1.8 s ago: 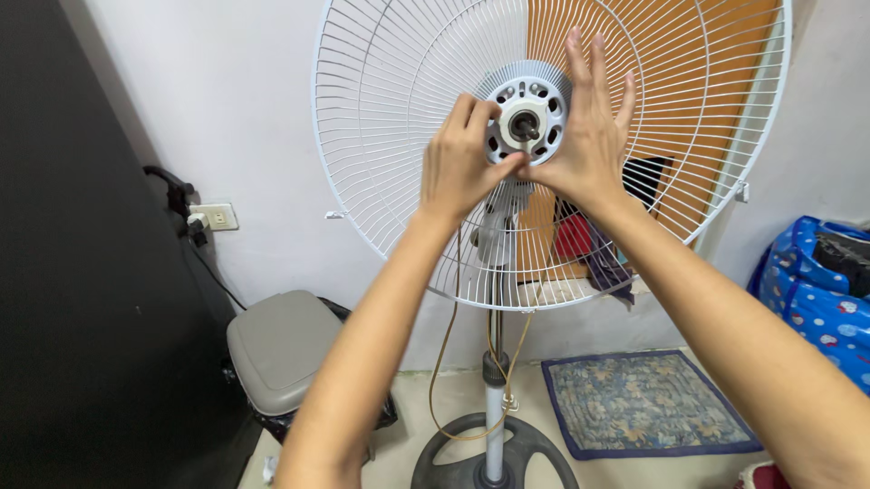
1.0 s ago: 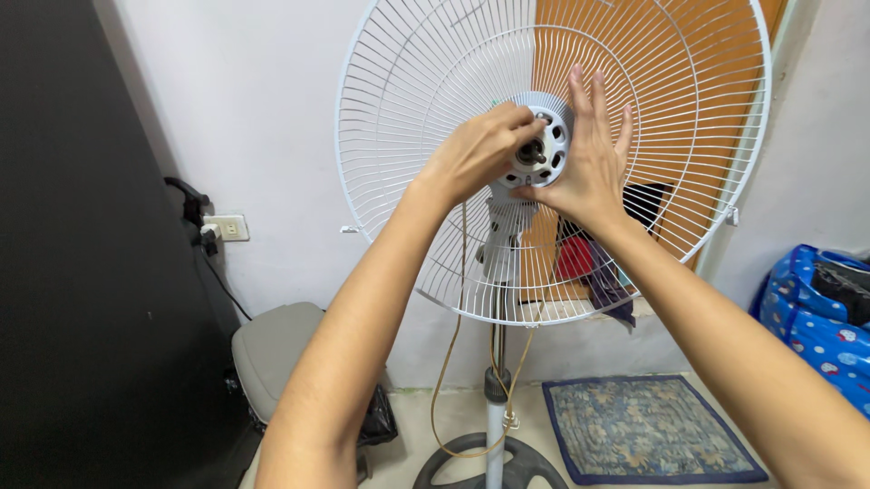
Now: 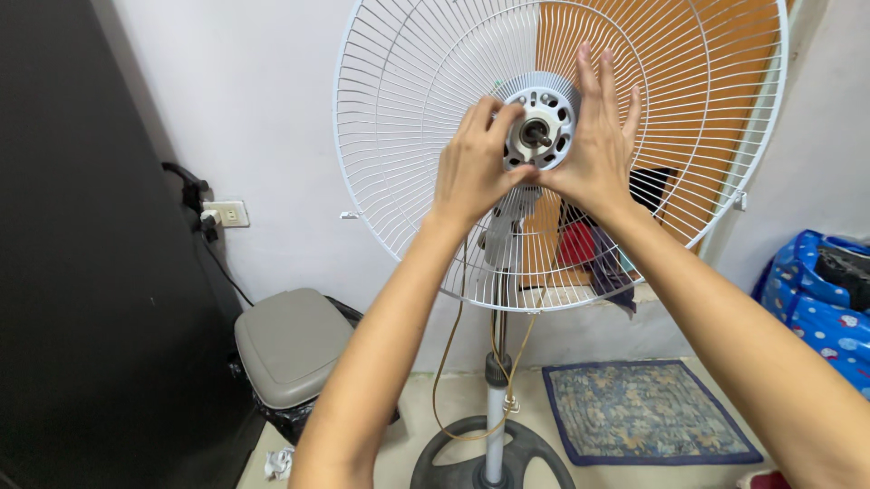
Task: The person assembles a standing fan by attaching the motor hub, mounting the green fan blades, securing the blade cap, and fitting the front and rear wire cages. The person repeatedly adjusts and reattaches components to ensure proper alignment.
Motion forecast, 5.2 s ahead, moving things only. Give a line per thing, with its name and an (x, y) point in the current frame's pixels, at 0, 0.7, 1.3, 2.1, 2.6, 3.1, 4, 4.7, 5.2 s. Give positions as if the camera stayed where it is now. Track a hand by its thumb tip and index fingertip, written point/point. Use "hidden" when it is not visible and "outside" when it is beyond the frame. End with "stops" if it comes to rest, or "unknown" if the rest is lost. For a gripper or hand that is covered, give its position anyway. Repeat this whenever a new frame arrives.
left hand: (529, 176)/(517, 115) (513, 143)/(534, 106) (514, 150)/(532, 99) (491, 209)/(498, 133) (430, 379)/(424, 335) outside outside outside outside
right hand: (516, 185)/(586, 58) (520, 183)/(588, 52) (517, 189)/(582, 60) (533, 226)/(596, 119) (507, 415)/(522, 333) outside outside outside outside

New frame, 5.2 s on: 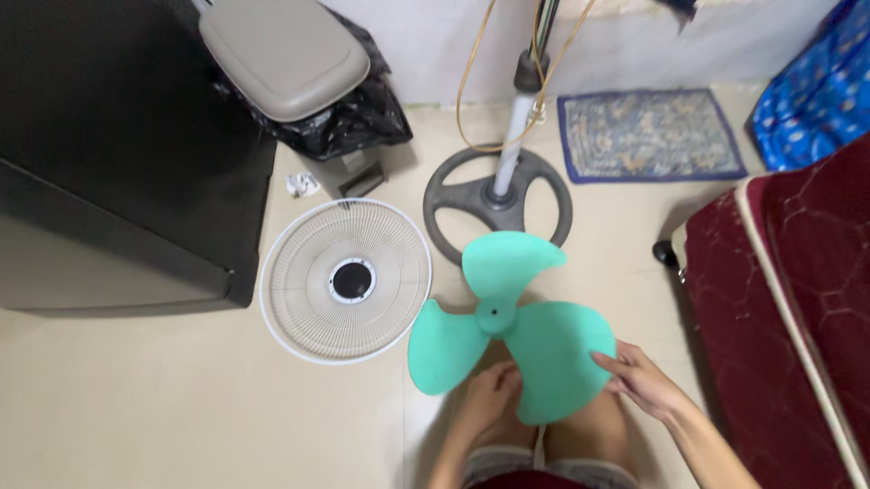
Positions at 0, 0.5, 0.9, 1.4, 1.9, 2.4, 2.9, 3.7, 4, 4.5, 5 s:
green three-blade fan propeller: (496, 315) (511, 297) (527, 256) outside outside outside outside outside outside outside outside
left hand: (515, 375)/(513, 363) (513, 336)/(504, 259) (528, 278)/(538, 220) outside outside outside outside outside outside outside outside
right hand: (591, 352)/(577, 346) (647, 333)/(634, 333) (688, 306)/(659, 292) (763, 59)/(759, 22) outside outside outside outside outside outside outside

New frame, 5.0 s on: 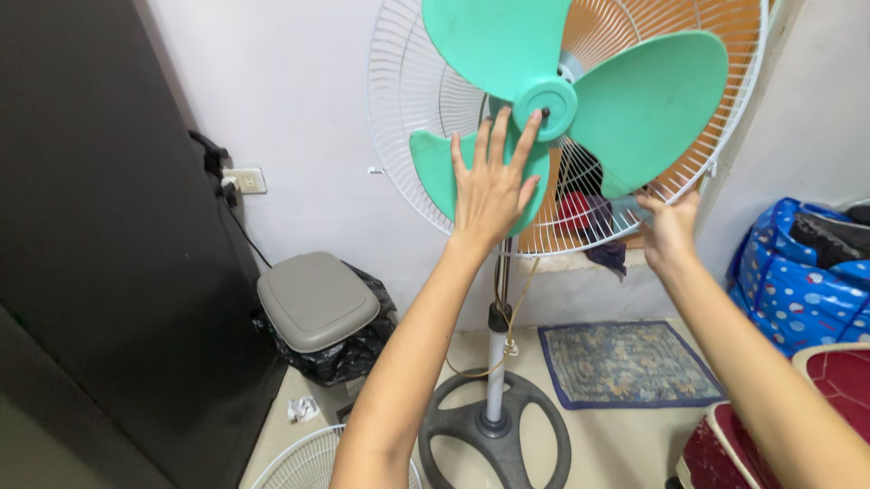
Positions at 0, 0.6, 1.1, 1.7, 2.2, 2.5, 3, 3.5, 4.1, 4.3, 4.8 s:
green three-blade fan propeller: (544, 109) (552, 114) (552, 114) (552, 114) (552, 114) (552, 114) (552, 114) (552, 114) (552, 114) (552, 114) (583, 131)
white blade cap: hidden hidden hidden hidden outside outside outside (521, 418) (554, 224) (561, 170) (596, 140)
left hand: (538, 178)/(536, 114) (508, 187)/(524, 120) (506, 204)/(511, 134) (387, 372)/(378, 343) outside outside outside (514, 428)/(519, 399) (550, 243)/(554, 208) (552, 186)/(555, 146) (584, 163)/(589, 120)
right hand: (643, 202)/(677, 172) (591, 192)/(641, 115) (575, 223)/(602, 152) (575, 341)/(584, 293) outside outside outside (536, 421)/(521, 401) (603, 247)/(611, 218) (603, 205)/(642, 146) (577, 165)/(596, 107)

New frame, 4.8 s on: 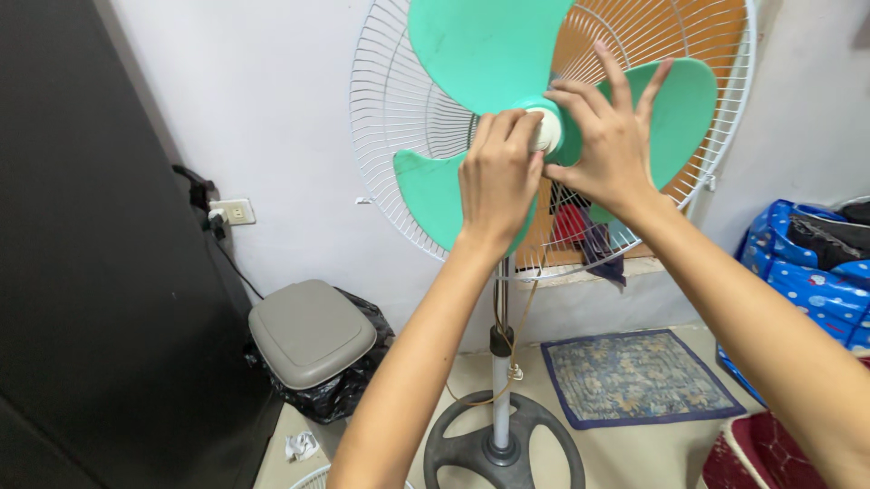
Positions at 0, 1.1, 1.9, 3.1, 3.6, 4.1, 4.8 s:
left hand: (539, 156)/(538, 113) (537, 149)/(548, 121) (534, 142)/(547, 96) (528, 132)/(532, 114) (542, 134)/(550, 110) (531, 145)/(534, 115) (545, 132)/(557, 108)

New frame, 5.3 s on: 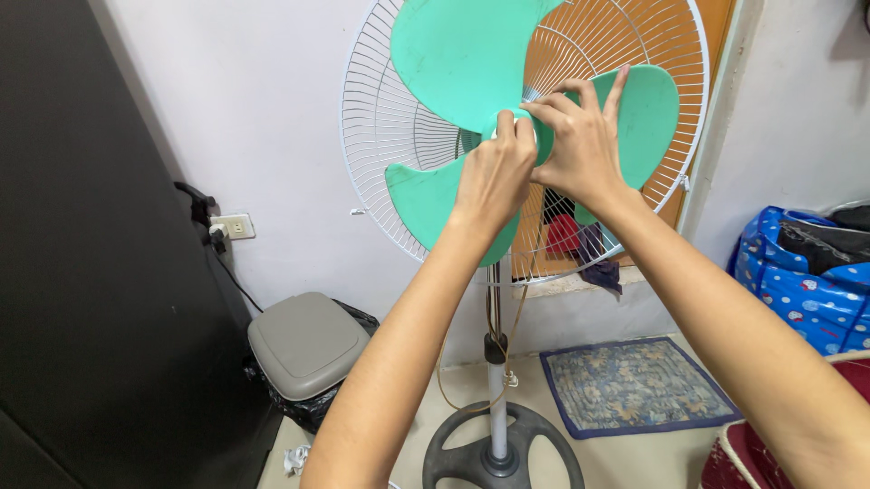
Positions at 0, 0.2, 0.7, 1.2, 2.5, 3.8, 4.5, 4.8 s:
left hand: (512, 159)/(515, 133) (515, 149)/(518, 125) (539, 142)/(522, 105) (512, 154)/(511, 128) (528, 150)/(531, 129) (517, 159)/(521, 124) (532, 154)/(514, 132) (516, 155)/(520, 140)

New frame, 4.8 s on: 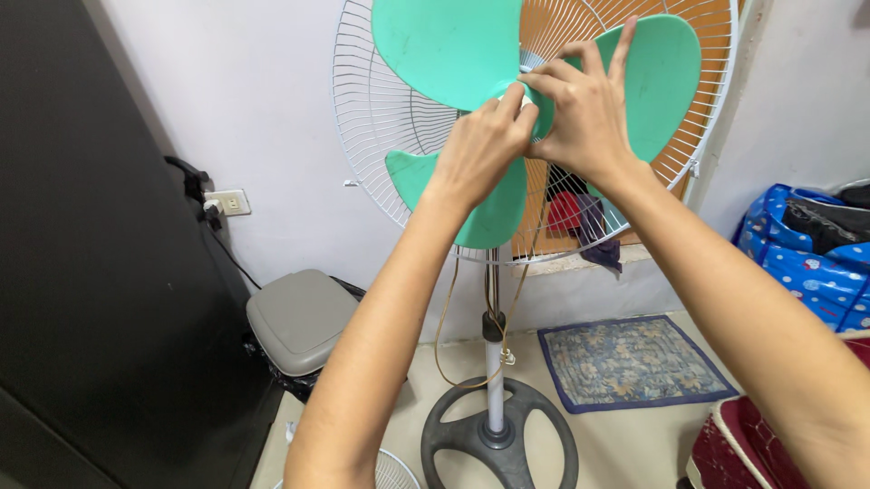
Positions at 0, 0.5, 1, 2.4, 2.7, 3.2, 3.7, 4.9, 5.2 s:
green three-blade fan propeller: (518, 109) (515, 106) (524, 109) (483, 231) stops
front wire cage with black center: (390, 473) (390, 473) (390, 473) (390, 473) (390, 473) (289, 487) outside outside outside
left hand: (512, 129)/(516, 112) (514, 125)/(513, 111) (531, 139)/(528, 106) outside/(335, 473) outside outside outside outside outside
right hand: (523, 143)/(524, 86) (528, 141)/(521, 83) (532, 150)/(535, 70) (618, 428)/(656, 384) outside outside outside outside (659, 485)/(637, 484)

